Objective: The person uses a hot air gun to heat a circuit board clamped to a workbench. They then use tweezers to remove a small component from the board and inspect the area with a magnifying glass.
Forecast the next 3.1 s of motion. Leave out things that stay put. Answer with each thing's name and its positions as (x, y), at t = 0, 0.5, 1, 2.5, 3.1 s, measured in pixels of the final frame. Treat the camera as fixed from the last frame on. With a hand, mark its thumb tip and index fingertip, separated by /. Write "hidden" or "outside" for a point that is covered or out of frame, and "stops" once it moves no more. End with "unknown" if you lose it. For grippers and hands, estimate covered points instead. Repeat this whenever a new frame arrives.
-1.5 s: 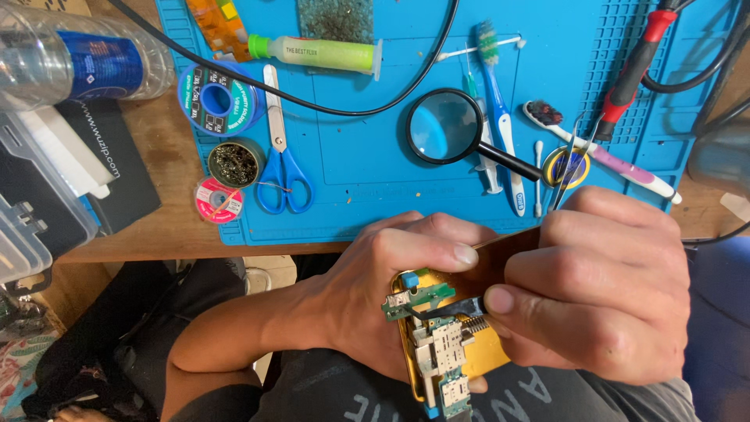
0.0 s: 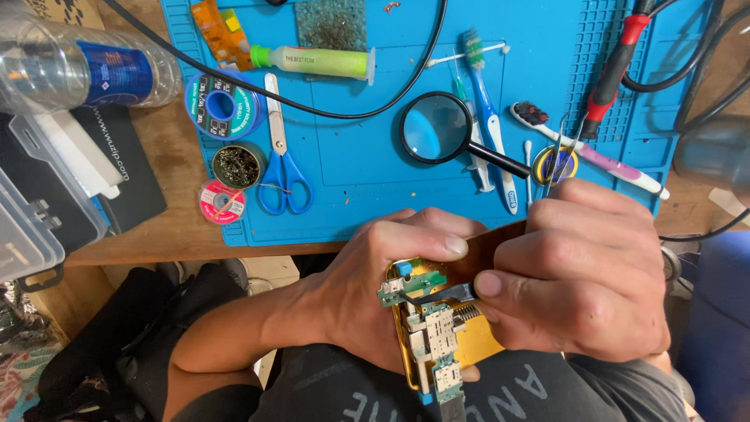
gold clamp holder with green circuit board: (471, 309) (471, 308) (470, 308) (459, 305) (328, 243)
black curved tweezers: (465, 292) (470, 292) (469, 294) (567, 211) (502, 161)
left hand: (469, 387)/(450, 248) (468, 388)/(451, 252) (467, 386)/(450, 251) (441, 389)/(428, 246) (339, 319)/(271, 198)
right hand: (477, 305)/(490, 284) (488, 311)/(501, 282) (487, 312)/(497, 282) (590, 232)/(569, 201) (477, 167)/(501, 146)

